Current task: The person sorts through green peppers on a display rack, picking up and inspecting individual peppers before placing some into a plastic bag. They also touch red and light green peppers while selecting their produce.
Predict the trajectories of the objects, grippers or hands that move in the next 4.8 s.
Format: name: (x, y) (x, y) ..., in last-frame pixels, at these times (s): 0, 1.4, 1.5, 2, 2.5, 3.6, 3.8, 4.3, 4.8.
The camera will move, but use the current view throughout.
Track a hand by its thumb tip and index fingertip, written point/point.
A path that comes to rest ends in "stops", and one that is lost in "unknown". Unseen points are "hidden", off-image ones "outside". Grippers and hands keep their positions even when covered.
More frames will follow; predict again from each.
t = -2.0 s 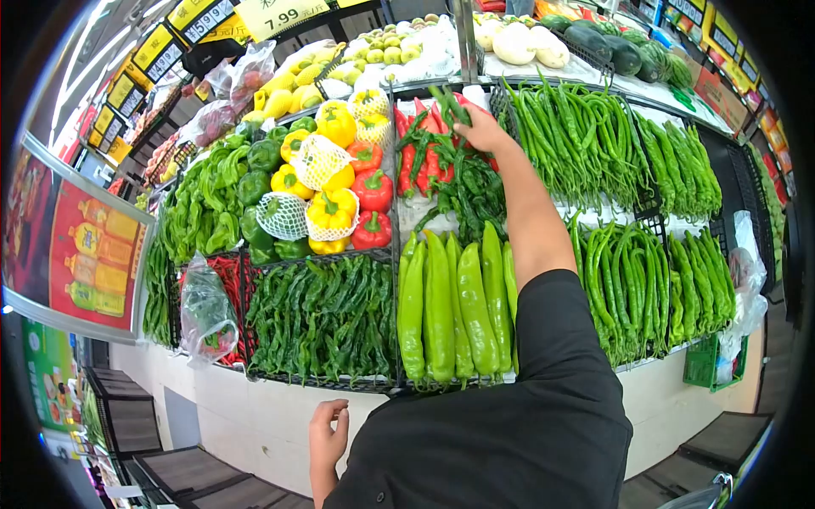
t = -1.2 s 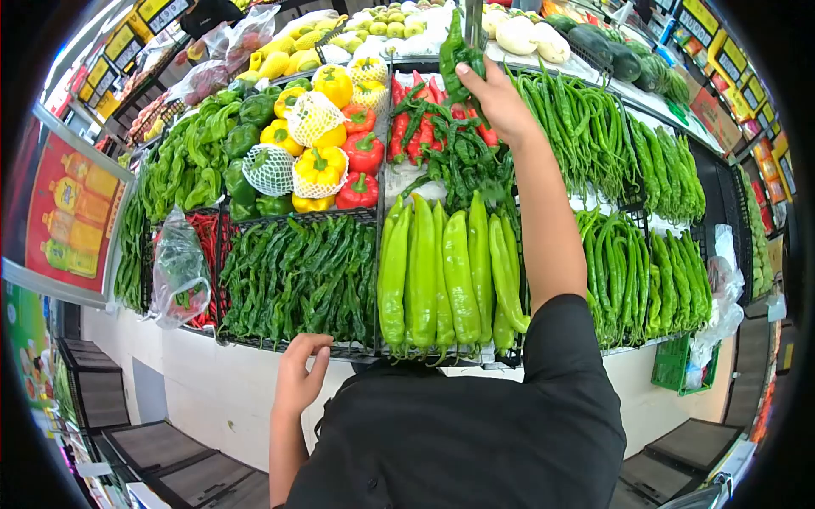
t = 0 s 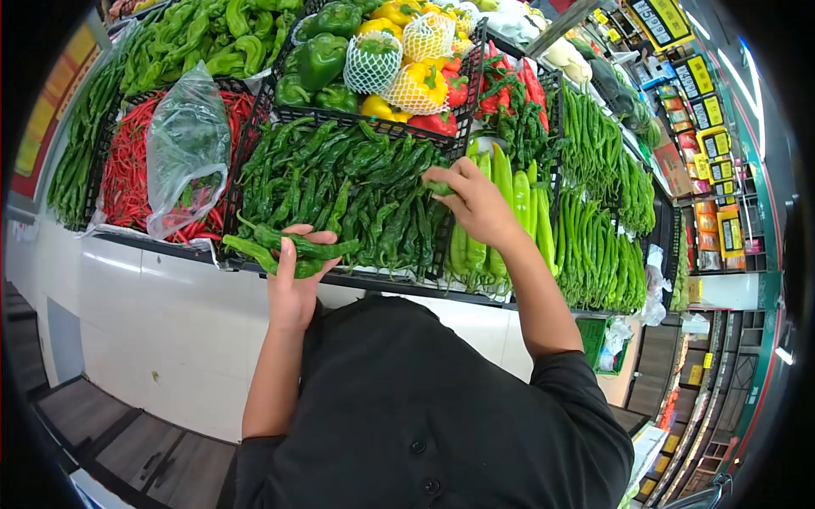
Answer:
light green pepper: (261, 256) (283, 265) (281, 266) (275, 267) (320, 268) (324, 281) (327, 281) (355, 273) (414, 231)
dark green pepper: (290, 243) (315, 254) (314, 255) (308, 260) (348, 263) (427, 243) stops
left hand: (282, 239)/(306, 227) (307, 249)/(326, 238) (305, 251)/(324, 238) (302, 255)/(322, 243) (360, 266)/(367, 244) (358, 276)/(370, 270) (363, 277)/(374, 272) (397, 286)/(394, 272) (409, 306)/(396, 265)
right hand: (448, 198)/(432, 178) (444, 250)/(439, 233) (444, 247)/(439, 231) (443, 263)/(439, 244) (370, 294)/(360, 261) (440, 231)/(422, 228) (438, 232)/(418, 226) (422, 267)/(408, 241) (412, 257)/(413, 232)

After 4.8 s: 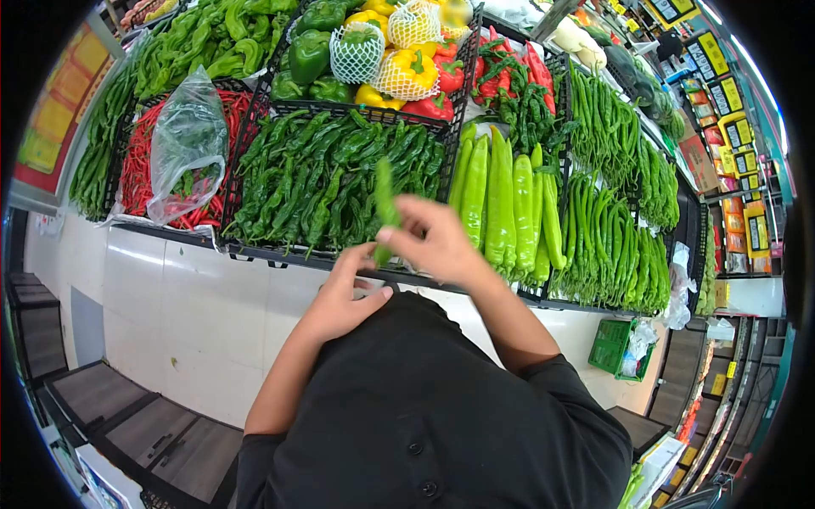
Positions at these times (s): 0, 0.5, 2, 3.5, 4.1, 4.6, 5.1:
light green pepper: (385, 210) (447, 145) (403, 212) (414, 213) stops
bunch of wrinkled dark green peppers: hidden hidden hidden (538, 92) (541, 89) (555, 76) (594, 83)
left hand: (385, 289)/(374, 247) (373, 287)/(375, 257) (373, 273)/(379, 256) (426, 273)/(427, 257) (437, 275)/(435, 258) (445, 281)/(442, 265) (455, 275)/(454, 262)
right hand: (381, 237)/(386, 212) (438, 150)/(449, 131) (409, 210)/(402, 202) (515, 134)/(536, 93) (528, 110)/(530, 94) (558, 87)/(568, 83) (591, 93)/(599, 86)

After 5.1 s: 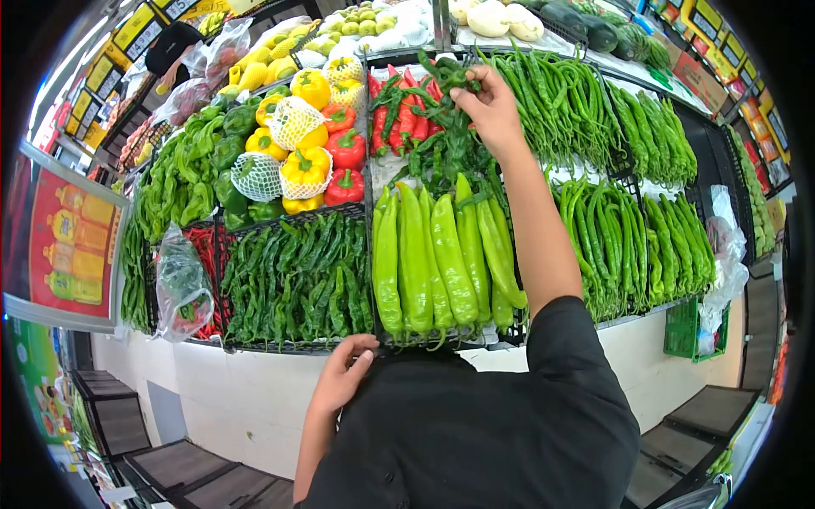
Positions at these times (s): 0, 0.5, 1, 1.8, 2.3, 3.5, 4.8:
bunch of wrinkled dark green peppers: (451, 79) (347, 265) (313, 304) (237, 328) (202, 322) (204, 325) (211, 328)
left hand: (370, 354)/(372, 340) (315, 255)/(346, 238) (300, 291)/(313, 279) (236, 323)/(247, 299) (200, 316)/(210, 296) (204, 320)/(211, 300) (212, 324)/(220, 304)
right hand: (450, 94)/(460, 78) (351, 283)/(340, 261) (322, 317)/(304, 292) (249, 311)/(238, 291) (280, 274)/(288, 271) (298, 308)/(311, 292) (266, 310)/(276, 299)

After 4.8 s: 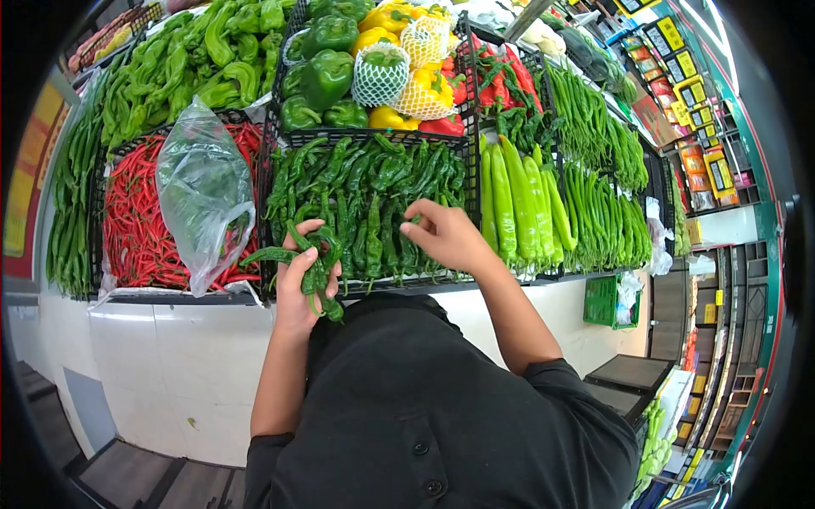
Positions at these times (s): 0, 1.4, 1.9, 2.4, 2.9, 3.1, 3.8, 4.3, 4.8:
bunch of wrinkled dark green peppers: (315, 258) (271, 293) (273, 290) (294, 250) (250, 297) (249, 306) (241, 295) (235, 294) (301, 264)
left hand: (313, 251)/(317, 222) (274, 271)/(282, 255) (278, 268)/(285, 253) (291, 234)/(299, 207) (267, 275)/(273, 246) (264, 285)/(273, 261) (256, 275)/(269, 258) (253, 272)/(265, 258) (307, 271)/(297, 255)
right hand: (405, 230)/(412, 219) (334, 155)/(336, 143) (322, 170)/(315, 151) (327, 287)/(334, 279) (304, 217)/(318, 201) (283, 203)/(301, 188) (272, 183)/(290, 160) (285, 203)/(290, 179) (303, 275)/(292, 247)

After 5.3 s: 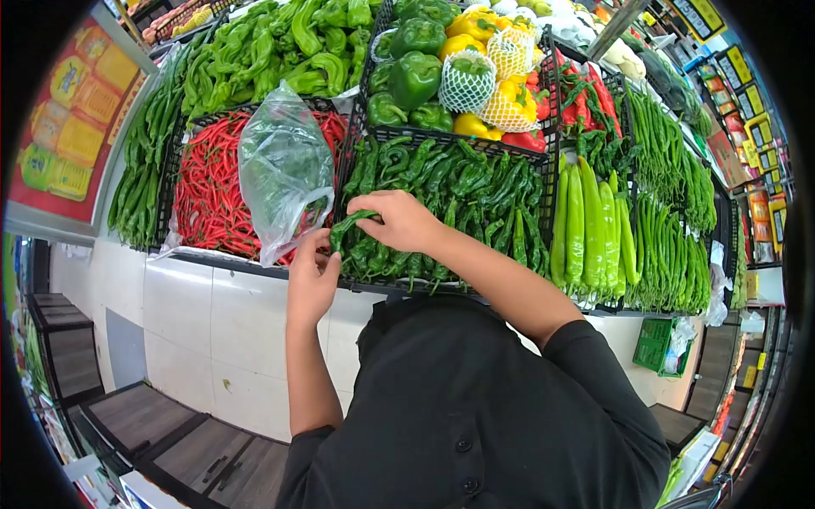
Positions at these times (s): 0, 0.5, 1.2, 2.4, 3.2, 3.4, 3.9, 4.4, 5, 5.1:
bunch of wrinkled dark green peppers: (353, 221) (360, 204) (353, 226) hidden hidden hidden hidden hidden hidden hidden
handful of dark green peppers: hidden hidden hidden (641, 161) (607, 151) (608, 148) (613, 144) (669, 130) (643, 195) (603, 231)
left hand: (336, 256)/(327, 232) (330, 262)/(324, 245) (338, 268)/(334, 256) (507, 260)/(510, 253) (549, 274)/(550, 266) (555, 279)/(555, 270) (566, 282)/(567, 274) (579, 277)/(579, 270) (610, 249)/(610, 219) (582, 265)/(577, 238)
right hand: (360, 225)/(353, 211) (370, 209)/(371, 198) (361, 230)/(351, 228) (632, 168)/(651, 160) (606, 141)/(618, 127) (605, 140)/(616, 128) (605, 145)/(613, 137) (669, 131)/(671, 131) (639, 210)/(643, 191) (601, 249)/(602, 226)

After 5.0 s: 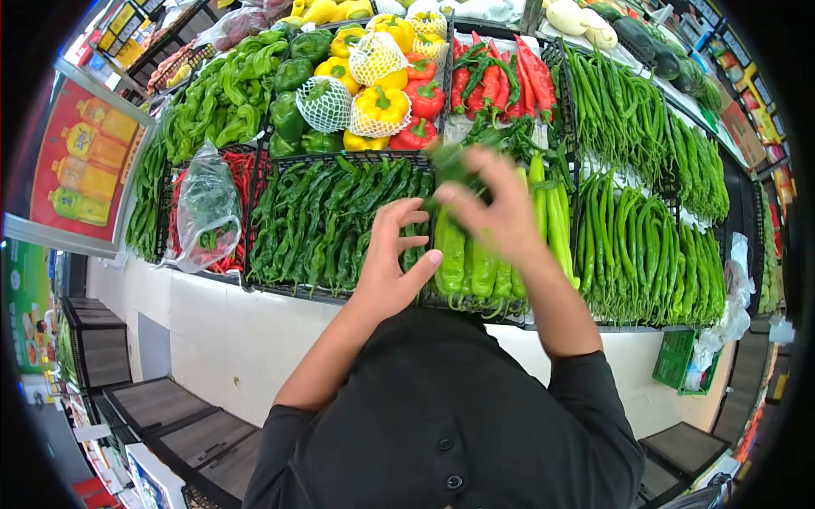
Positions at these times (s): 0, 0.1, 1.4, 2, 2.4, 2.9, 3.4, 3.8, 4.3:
handful of dark green peppers: (456, 168) (392, 226) (294, 168) (314, 173) (319, 170) (309, 167) (324, 165) (339, 170) (336, 174)
short dark green pepper: hidden (373, 227) (238, 233) (231, 247) (237, 246) (242, 248) (247, 248) stops
left hand: (429, 247)/(422, 211) (423, 270)/(413, 238) (241, 237)/(244, 214) (232, 252)/(235, 235) (239, 252)/(243, 235) (244, 252)/(249, 236) (248, 252)/(254, 237) stops
right hand: (446, 191)/(459, 163) (388, 249)/(392, 221) (296, 195)/(285, 178) (312, 207)/(302, 188) (313, 202)/(305, 185) (306, 181)/(309, 155) (322, 152)/(335, 131) (327, 173)/(351, 141) (330, 186)/(345, 150)

